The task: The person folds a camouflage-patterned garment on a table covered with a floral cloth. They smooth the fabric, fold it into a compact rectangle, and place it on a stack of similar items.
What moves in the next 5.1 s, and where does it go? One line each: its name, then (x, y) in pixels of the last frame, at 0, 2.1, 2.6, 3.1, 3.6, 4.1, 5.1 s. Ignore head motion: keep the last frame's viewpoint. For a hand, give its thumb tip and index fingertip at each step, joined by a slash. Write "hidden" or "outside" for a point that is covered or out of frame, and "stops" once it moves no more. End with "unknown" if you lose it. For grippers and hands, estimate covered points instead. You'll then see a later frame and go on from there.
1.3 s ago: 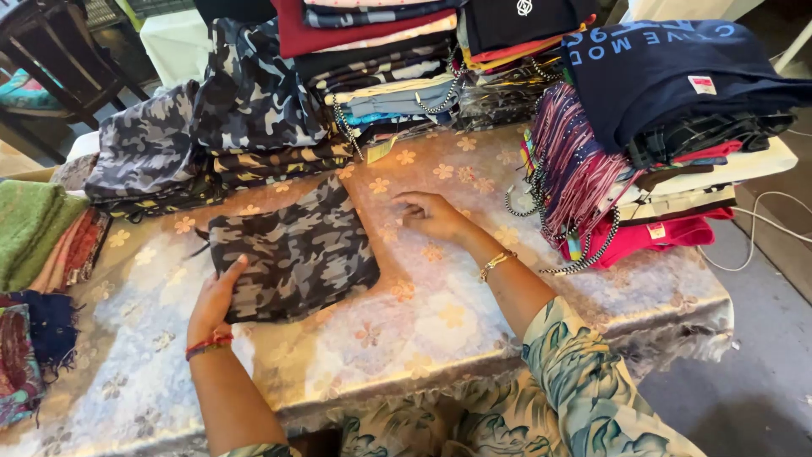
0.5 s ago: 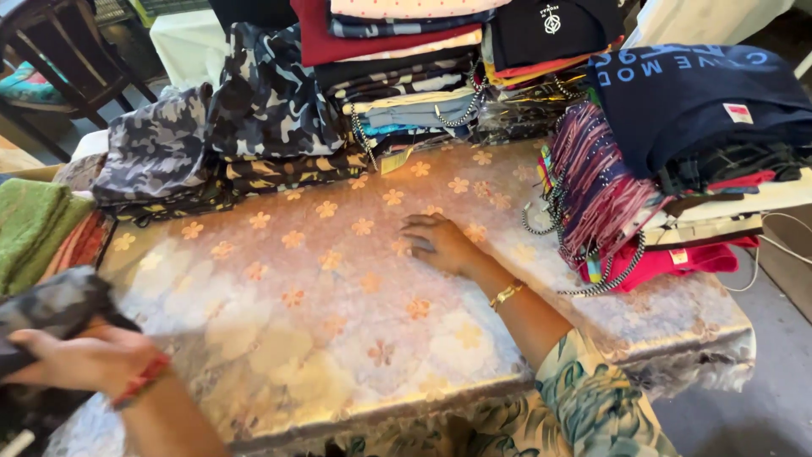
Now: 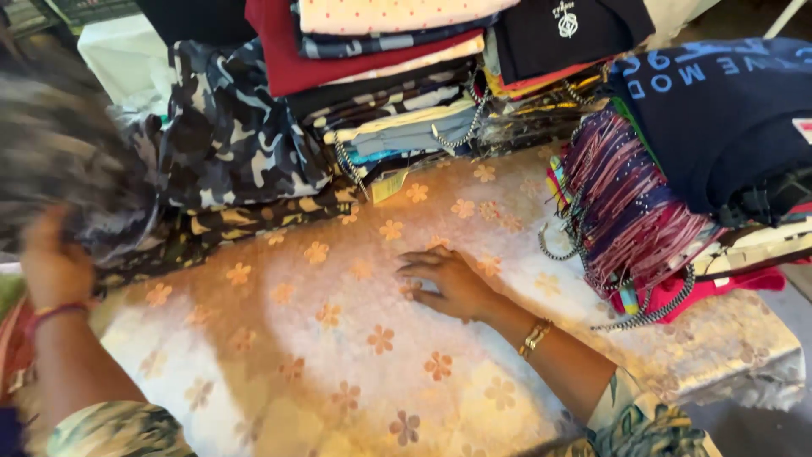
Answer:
folded gray camouflage garment: (70, 159) (95, 232) stops
green camouflage pants: hidden hidden hidden outside (341, 303) (332, 311) (352, 276)
right hand: (412, 297)/(401, 276) (416, 302)/(406, 283) (413, 300)/(404, 281) (411, 310)/(396, 283) (448, 240)/(432, 218) (474, 230)/(465, 203) (490, 224)/(492, 174)

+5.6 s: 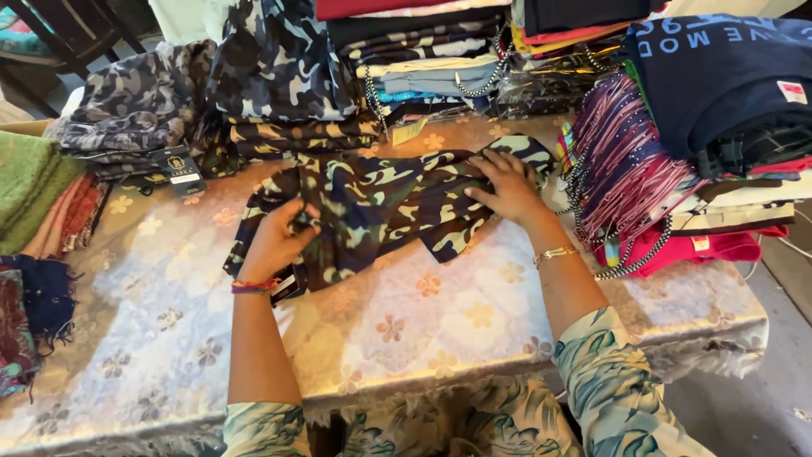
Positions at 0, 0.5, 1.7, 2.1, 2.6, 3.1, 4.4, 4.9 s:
green camouflage pants: (374, 203) (367, 204) (379, 204) (407, 194) (382, 196) (315, 218) (294, 252) (292, 254)
left hand: (320, 231)/(315, 218) (247, 222)/(219, 219) (271, 249)/(240, 212) (407, 284)/(397, 257) (192, 202)/(187, 198) (60, 277)/(66, 275) (259, 217)/(221, 186) (273, 203)/(236, 177)
right hand: (469, 194)/(473, 160) (435, 232)/(428, 191) (455, 186)/(453, 182) (515, 147)/(518, 141) (469, 199)/(466, 178) (532, 158)/(535, 142) (481, 215)/(480, 189) (465, 181)/(470, 154)

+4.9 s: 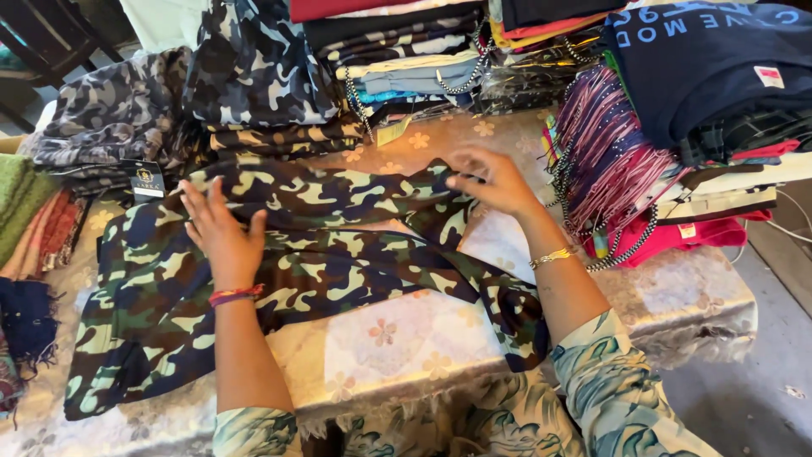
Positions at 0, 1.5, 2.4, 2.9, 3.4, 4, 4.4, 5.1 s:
green camouflage pants: (282, 260) (280, 236) (284, 239) (291, 251) (289, 256) (303, 266) (279, 264) (283, 260)
left hand: (260, 209)/(220, 184) (303, 266)/(271, 212) (333, 290)/(344, 283) (314, 292)/(286, 222) (280, 221)/(267, 191) (331, 234)/(334, 215) (368, 248)/(370, 239) (212, 200)/(206, 200)
right hand: (454, 178)/(457, 151) (511, 158)/(516, 152) (507, 201)/(500, 157) (464, 206)/(462, 175) (459, 189)/(453, 158) (425, 205)/(412, 166) (410, 231)/(407, 213) (443, 175)/(451, 170)

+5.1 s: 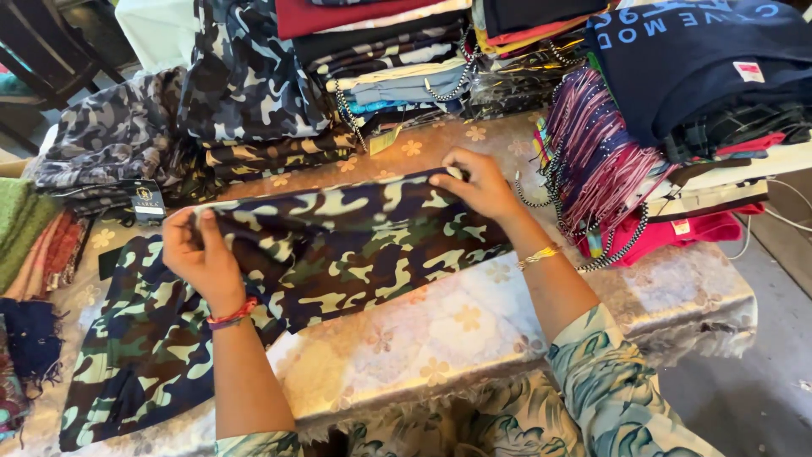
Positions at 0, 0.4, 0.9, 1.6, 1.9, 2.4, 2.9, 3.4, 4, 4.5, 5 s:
green camouflage pants: (279, 267) (283, 263) (281, 268) (291, 271) (290, 273) (282, 270) (285, 269) (291, 271) (287, 279) (307, 277) (304, 276)
left hand: (208, 209)/(202, 210) (239, 215)/(235, 225) (231, 216)/(215, 220) (253, 270)/(257, 265) (261, 254)/(265, 246) (201, 249)/(169, 228) (142, 238)/(130, 255) (97, 278)/(83, 258) (121, 347)/(108, 349) (93, 400)/(70, 423) (83, 310)/(36, 297)
right hand: (434, 179)/(442, 174) (493, 141)/(498, 134) (504, 159)/(508, 141) (503, 231)/(501, 218) (502, 216)/(515, 207) (499, 205)/(501, 181) (536, 186)/(530, 155) (530, 176)/(524, 149) (528, 176)/(521, 150) (524, 174)/(521, 152) (543, 154)/(536, 128)

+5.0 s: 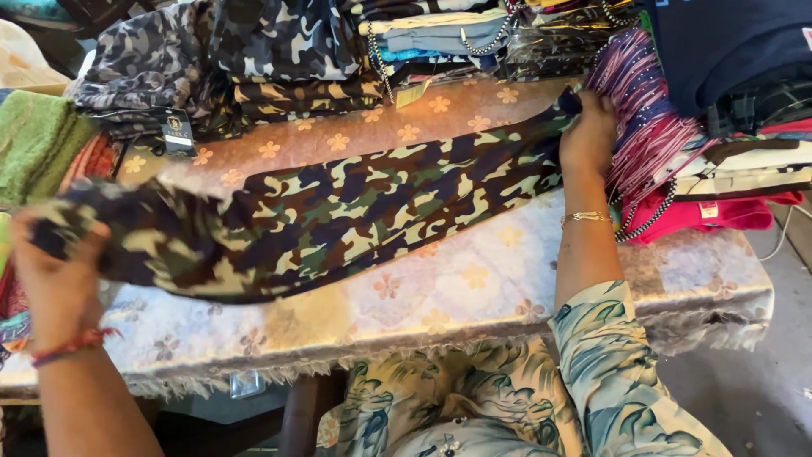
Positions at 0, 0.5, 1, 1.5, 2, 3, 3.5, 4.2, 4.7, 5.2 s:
green camouflage pants: (317, 222) (335, 205) (327, 203) (326, 205) (315, 190) (318, 199) (310, 198) (313, 198) (312, 202) (329, 203)
left hand: (103, 233)/(59, 215) (112, 263)/(108, 268) (137, 214)/(131, 208) (218, 166)/(202, 165) (407, 215)/(402, 199) (427, 218)/(425, 211) (430, 226)/(432, 210) (427, 203)/(425, 197) (438, 211)/(436, 201) (445, 234)/(447, 180)
right hand: (580, 117)/(577, 87) (574, 131)/(575, 97) (569, 132)/(563, 103) (571, 130)/(564, 100) (498, 170)/(498, 141) (583, 141)/(573, 134) (583, 129)/(575, 119) (459, 231)/(429, 176) (549, 125)/(543, 102) (577, 87)/(602, 66)

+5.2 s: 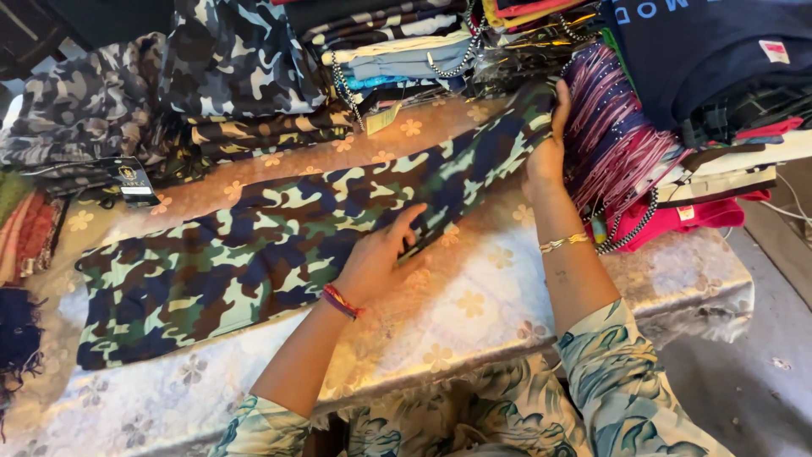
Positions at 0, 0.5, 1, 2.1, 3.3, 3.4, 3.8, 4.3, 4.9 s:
green camouflage pants: (304, 239) (262, 255) (268, 248) (265, 251) (267, 247) (268, 248) (273, 247) (270, 246) (259, 253)
left hand: (425, 260)/(422, 206) (349, 207)/(337, 188) (347, 218)/(340, 183) (334, 211)/(316, 182) (335, 210)/(319, 180) (335, 211)/(319, 182) (340, 211)/(323, 182) (338, 211)/(316, 177) (310, 206)/(279, 161)
right hand: (534, 107)/(555, 85) (422, 192)/(404, 148) (429, 200)/(418, 178) (422, 204)/(412, 186) (424, 204)/(414, 188) (424, 205)/(414, 187) (428, 204)/(419, 186) (426, 203)/(415, 182) (421, 193)/(414, 170)

